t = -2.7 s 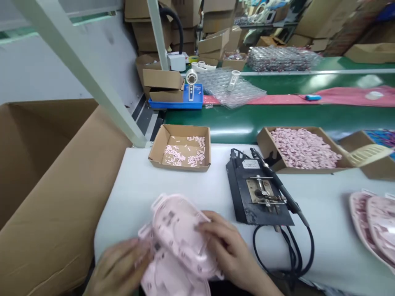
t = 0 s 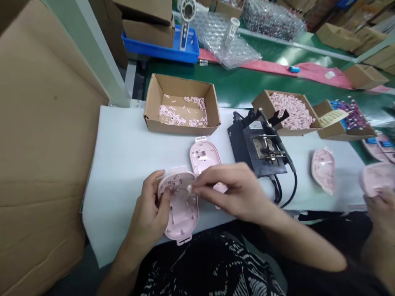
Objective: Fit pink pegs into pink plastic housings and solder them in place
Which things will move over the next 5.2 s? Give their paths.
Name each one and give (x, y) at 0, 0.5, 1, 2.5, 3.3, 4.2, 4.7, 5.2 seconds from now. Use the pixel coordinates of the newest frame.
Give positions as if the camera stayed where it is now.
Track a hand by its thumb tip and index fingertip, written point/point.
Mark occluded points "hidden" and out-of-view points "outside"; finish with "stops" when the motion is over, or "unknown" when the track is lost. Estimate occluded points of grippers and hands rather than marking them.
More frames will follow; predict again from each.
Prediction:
pink oval plastic housing: (179, 205) (189, 209) (188, 214) (161, 187) (168, 179) stops
small pink peg: (190, 189) (181, 196) (186, 193) hidden hidden hidden hidden hidden
small pink peg: hidden hidden hidden hidden (213, 165) (201, 204) (207, 201) (234, 190)
left hand: (169, 190)/(164, 174) (182, 199)/(180, 177) (184, 198)/(186, 182) (141, 167)/(145, 151) (172, 187)/(164, 163) (200, 206)/(201, 192) (209, 203)/(210, 195) (231, 195)/(229, 184)
right hand: (197, 188)/(194, 187) (187, 195)/(183, 195) (192, 190)/(190, 182) (196, 117)/(189, 118) (219, 158)/(217, 158) (215, 211)/(204, 210) (211, 212)/(215, 203) (239, 201)/(246, 198)

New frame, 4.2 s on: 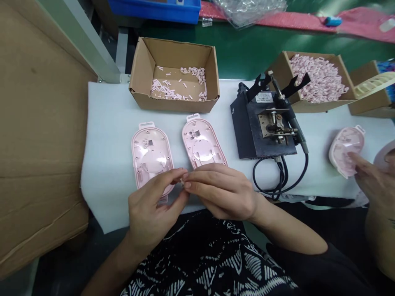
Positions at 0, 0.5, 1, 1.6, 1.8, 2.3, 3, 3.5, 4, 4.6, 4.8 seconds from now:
pink oval plastic housing: (203, 148) (203, 148) (203, 148) (203, 148) (201, 149) (201, 160) (220, 164) (221, 165) (223, 173) stops
small pink peg: (184, 183) (188, 179) (218, 168) (265, 181) (253, 192) (226, 174) (214, 162) (217, 164) (218, 168) (224, 161) (222, 162)
left hand: (185, 185)/(184, 171) (192, 182)/(191, 174) (216, 173)/(214, 162) (204, 102)/(201, 90) (210, 174)/(208, 158) (199, 160)/(190, 132) (216, 169)/(217, 136) (218, 173)/(212, 141) (217, 171)/(219, 145) (218, 164)/(221, 149) (220, 165)/(225, 151)
right hand: (198, 189)/(183, 188) (194, 190)/(194, 182) (222, 180)/(229, 176) (265, 185)/(271, 177) (257, 188)/(253, 193) (228, 177)/(228, 175) (219, 162)/(220, 164) (221, 166)/(227, 166) (222, 166)/(225, 165) (232, 161)/(238, 143) (229, 161)/(231, 143)

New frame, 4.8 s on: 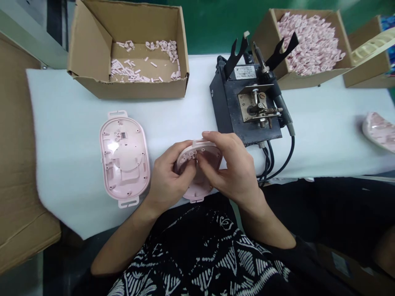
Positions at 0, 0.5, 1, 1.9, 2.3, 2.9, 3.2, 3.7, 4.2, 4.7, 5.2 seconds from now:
black soldering iron: (276, 91) (276, 91) (335, 94) (271, 147) (266, 150) (265, 152) (265, 152) (265, 153) (264, 152) (265, 152) (282, 143)
pink oval plastic housing: (199, 169) (195, 171) (184, 167) (187, 166) (187, 167) (188, 167) (188, 168) (188, 168) (189, 169) (189, 169) (189, 157)
left hand: (195, 159)/(199, 143) (194, 153)/(189, 137) (183, 149)/(179, 133) (180, 153)/(181, 136) (181, 152)/(182, 138) (181, 153)/(183, 138) (180, 154)/(182, 138) (180, 154)/(183, 138) (180, 154)/(182, 138) (181, 154)/(183, 138) (185, 142)/(168, 118)
right hand: (203, 154)/(200, 135) (286, 86)/(297, 58) (315, 121)/(342, 80) (244, 142)/(249, 146) (237, 145)/(243, 152) (238, 145)/(243, 153) (238, 147)/(243, 152) (237, 147)/(242, 151) (237, 146)/(243, 152) (237, 147)/(243, 152) (265, 133)/(265, 139)

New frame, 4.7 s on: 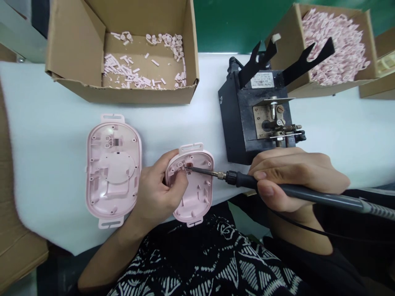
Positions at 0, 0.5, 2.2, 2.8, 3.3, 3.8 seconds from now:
black soldering iron: (288, 189) (313, 182) (266, 175) (246, 191) (244, 189) (243, 185)
pink oval plastic housing: (114, 170) (114, 170) hidden (163, 182) stops
pink oval plastic housing: (191, 184) (190, 170) (194, 141) stops
left hand: (184, 172)/(186, 155) (189, 160)/(171, 130) unknown
right hand: (254, 177)/(262, 188) (292, 167)/(290, 174) (233, 169)/(235, 168) (206, 177)/(209, 178) (204, 175)/(208, 177) (205, 172)/(209, 176)

